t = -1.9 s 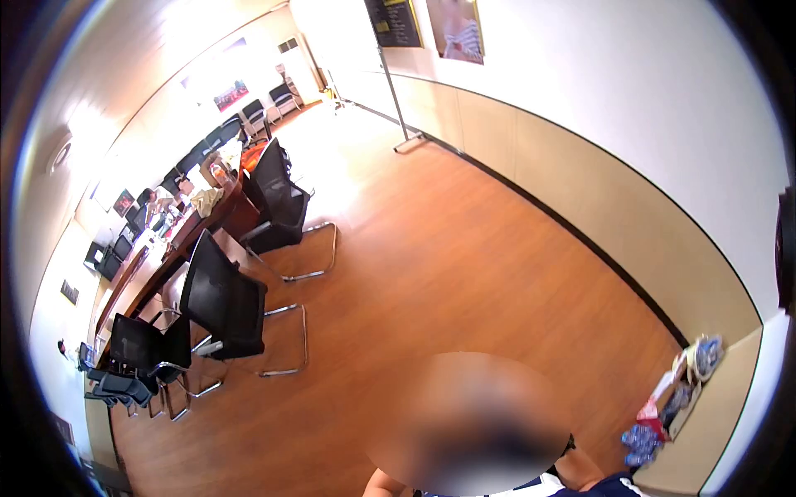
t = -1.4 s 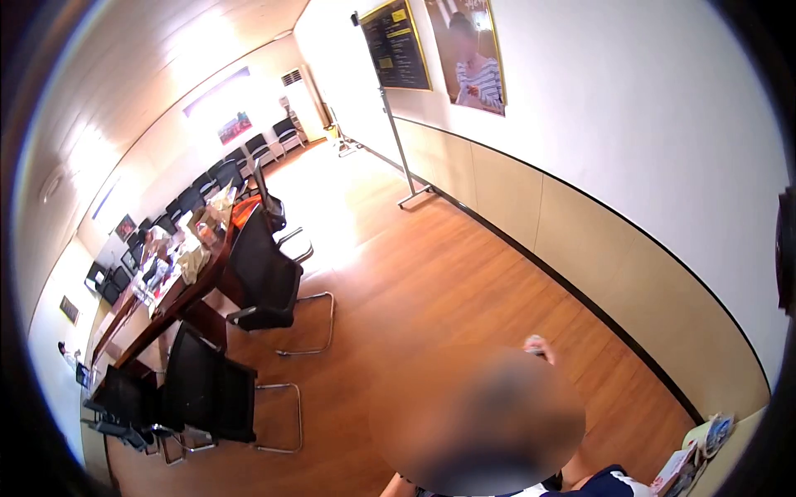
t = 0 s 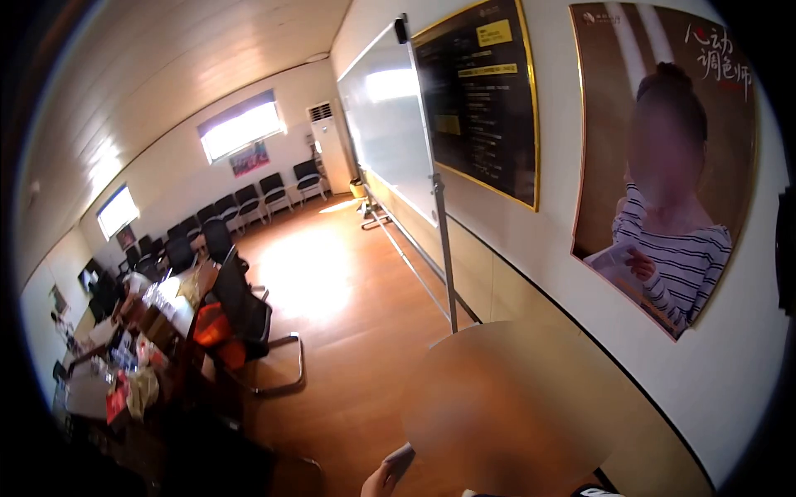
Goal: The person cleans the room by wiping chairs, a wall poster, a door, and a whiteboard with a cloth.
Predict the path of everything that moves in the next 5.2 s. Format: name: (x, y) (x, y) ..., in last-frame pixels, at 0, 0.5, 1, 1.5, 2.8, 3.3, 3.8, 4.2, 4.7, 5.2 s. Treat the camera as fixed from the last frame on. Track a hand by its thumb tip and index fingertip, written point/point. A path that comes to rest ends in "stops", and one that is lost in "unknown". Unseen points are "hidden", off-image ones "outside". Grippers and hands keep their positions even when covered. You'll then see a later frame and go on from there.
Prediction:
gray cleaning cloth: (399, 460) (369, 320) hidden hidden hidden hidden hidden (365, 169) (376, 189) (356, 215)
left hand: (402, 464)/(404, 454) (366, 335)/(367, 329) (393, 252)/(394, 245) (389, 196)/(392, 189) (379, 179)/(382, 176) (370, 170)/(372, 169) (362, 172)/(365, 174) (360, 175)/(363, 177) (370, 197)/(373, 199) (362, 213)/(364, 214)
right hand: (452, 425)/(449, 415) (405, 318)/(407, 305) (427, 240)/(437, 223) (413, 185)/(425, 176) (374, 162)/(379, 155) (363, 159)/(365, 153) (358, 168)/(361, 163) (358, 170)/(361, 167) (369, 185)/(375, 184) (346, 213)/(348, 215)

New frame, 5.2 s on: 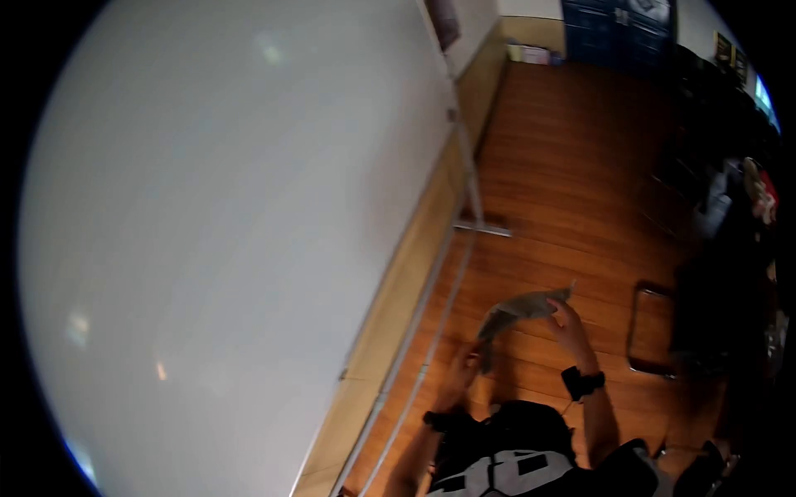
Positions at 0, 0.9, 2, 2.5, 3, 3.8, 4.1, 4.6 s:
gray cleaning cloth: (520, 308) (524, 172) (639, 91) (667, 88) (675, 81) (684, 72) (696, 67) (691, 75)
left hand: (480, 360)/(482, 344) (487, 181)/(492, 173) (612, 90)/(617, 91) (648, 81)/(654, 81) (671, 77)/(673, 77) (677, 68)/(678, 68) (687, 62)/(686, 62) (685, 71)/(685, 72)
right hand: (545, 320)/(547, 303) (554, 172)/(557, 170) (658, 90)/(658, 88) (673, 97)/(679, 91) (672, 85)/(678, 85) (687, 76)/(690, 75) (696, 74)/(702, 73) (692, 75)/(695, 76)

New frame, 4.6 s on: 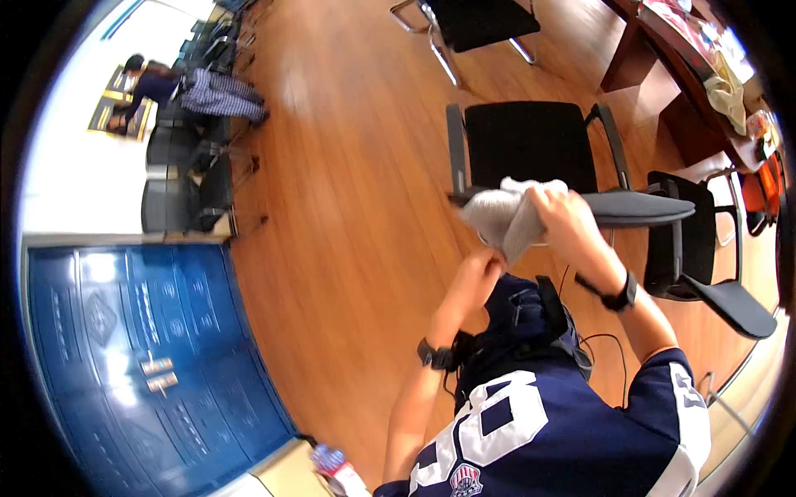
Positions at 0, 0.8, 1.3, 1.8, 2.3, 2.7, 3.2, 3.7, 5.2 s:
gray cleaning cloth: (510, 216) (304, 110) (335, 43) outside outside outside outside outside outside
left hand: (497, 262)/(499, 261) (307, 115)/(321, 111) (327, 53)/(339, 51) outside outside outside outside outside outside
right hand: (542, 219)/(535, 194) (303, 112)/(309, 104) (338, 39)/(346, 31) outside outside outside outside outside outside

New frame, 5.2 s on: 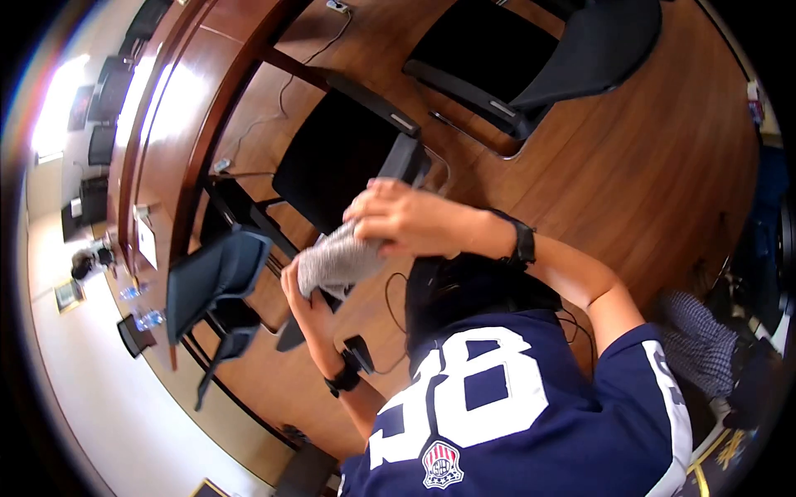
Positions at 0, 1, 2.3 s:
gray cleaning cloth: (338, 261) (271, 347) (346, 259)
left hand: (313, 294)/(303, 258) (278, 358)/(263, 343) (336, 286)/(311, 278)
right hand: (380, 250)/(364, 239) (287, 343)/(277, 338) (387, 249)/(347, 236)

